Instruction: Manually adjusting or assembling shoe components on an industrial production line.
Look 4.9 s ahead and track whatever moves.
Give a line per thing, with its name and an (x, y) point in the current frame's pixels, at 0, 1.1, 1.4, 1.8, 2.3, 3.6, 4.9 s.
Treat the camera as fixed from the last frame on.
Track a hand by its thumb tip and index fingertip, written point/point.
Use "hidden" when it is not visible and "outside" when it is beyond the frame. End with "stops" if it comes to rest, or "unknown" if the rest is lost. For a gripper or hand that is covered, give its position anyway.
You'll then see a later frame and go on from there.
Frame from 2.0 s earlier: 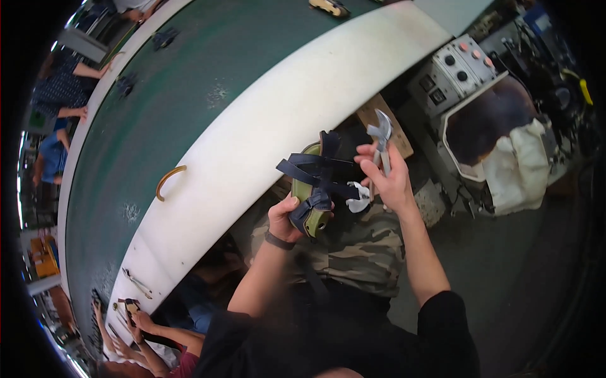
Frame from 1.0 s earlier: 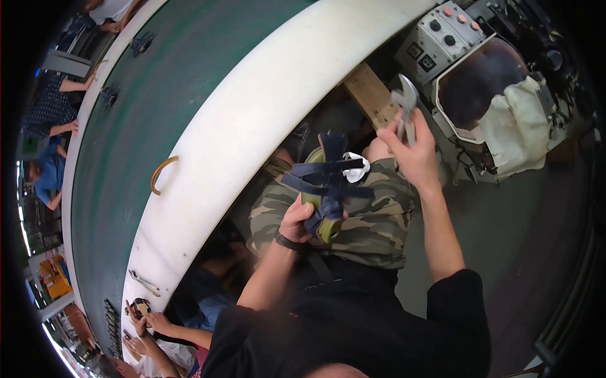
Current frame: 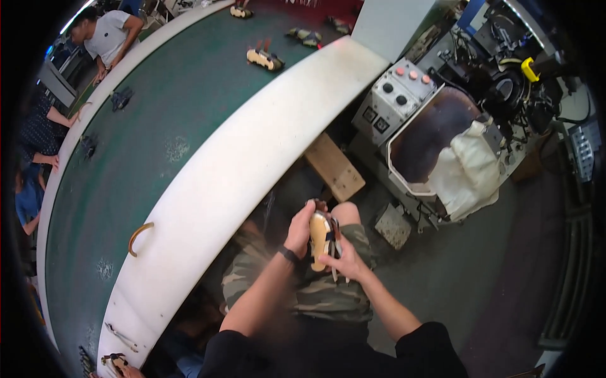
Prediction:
metal lasting pliers: (337, 255) (348, 237) (345, 240) (359, 210) (343, 200) (346, 199) (335, 187)
navy sandal on green last: (322, 236) (332, 209) (332, 211) (328, 216) stops
left hand: (310, 201)/(324, 206) (310, 175)/(321, 180) (317, 178)/(325, 182) (316, 183)/(325, 184) (314, 185)/(322, 186) (315, 190)/(325, 185) (310, 188)/(321, 182)
right hand: (320, 258)/(326, 230) (341, 220)/(338, 216) (336, 225)/(335, 218) (349, 220)/(351, 216) (341, 206)/(335, 210) (358, 213)/(359, 205) (341, 204)/(339, 168)

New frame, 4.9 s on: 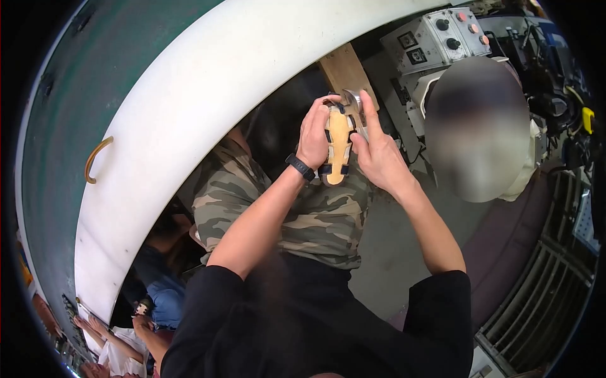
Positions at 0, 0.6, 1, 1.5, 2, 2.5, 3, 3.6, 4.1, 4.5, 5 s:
metal lasting pliers: (358, 113) (363, 132) (362, 133) (362, 136) (358, 134) (358, 133) (359, 135) (359, 135) (356, 129) (384, 79) (334, 103)
left hand: (324, 105)/(339, 100) (329, 107)/(342, 100) (325, 104)/(346, 102) (325, 101)/(345, 105) (327, 100)/(344, 108) (328, 102)/(343, 108) (325, 100)/(339, 105) (325, 100)/(339, 106) (324, 100)/(338, 106) (309, 97)/(334, 105) (310, 97)/(330, 104)
right hand: (359, 136)/(370, 91) (367, 144)/(360, 104) (362, 151)/(360, 112) (369, 152)/(365, 111) (371, 159)/(358, 115) (366, 159)/(362, 115) (367, 157)/(361, 115) (366, 155)/(359, 113) (372, 146)/(355, 105) (391, 102)/(397, 44) (352, 124)/(338, 83)

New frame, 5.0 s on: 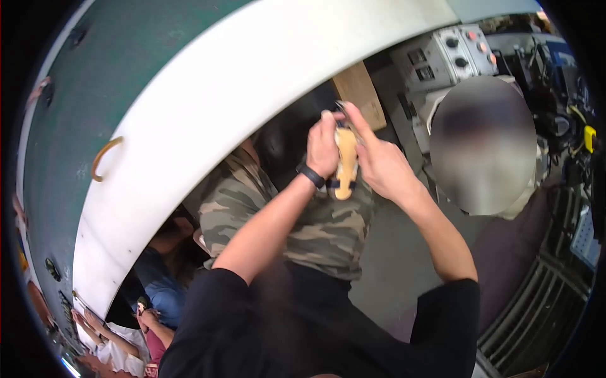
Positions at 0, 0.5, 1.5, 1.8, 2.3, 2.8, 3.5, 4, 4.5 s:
metal lasting pliers: (348, 121) (376, 154) (364, 152) (364, 155) (365, 153) (372, 150) (368, 130) (374, 176) (357, 186)
navy sandal on green last: (345, 161) (330, 150) (93, 301) stops
navy sandal on green last: hidden outside outside outside outside (296, 160) (316, 209) (296, 174) (327, 177)
left hand: (325, 112)/(343, 120) (339, 144)/(315, 104) outside/(195, 2) outside outside (261, 140)/(302, 151) (290, 190)/(318, 190) (281, 169)/(284, 144) (303, 135)/(312, 123)
right hand: (364, 141)/(355, 102) (372, 156)/(390, 140) (358, 158)/(375, 138) (359, 160)/(374, 143) (361, 156)/(376, 139) (358, 156)/(363, 142) (339, 164)/(358, 134) (341, 202)/(361, 176) (333, 202)/(347, 181)

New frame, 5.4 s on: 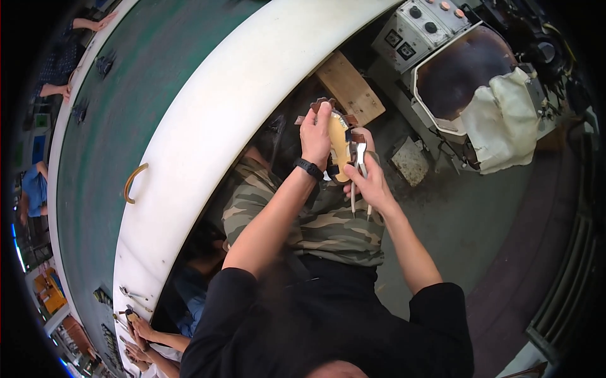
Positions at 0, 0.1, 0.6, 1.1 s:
metal lasting pliers: (360, 163) (359, 159) (372, 152) (355, 128)
right hand: (344, 166)/(347, 160) (344, 163)/(348, 163) (358, 162)/(364, 156) (352, 132)/(346, 136)

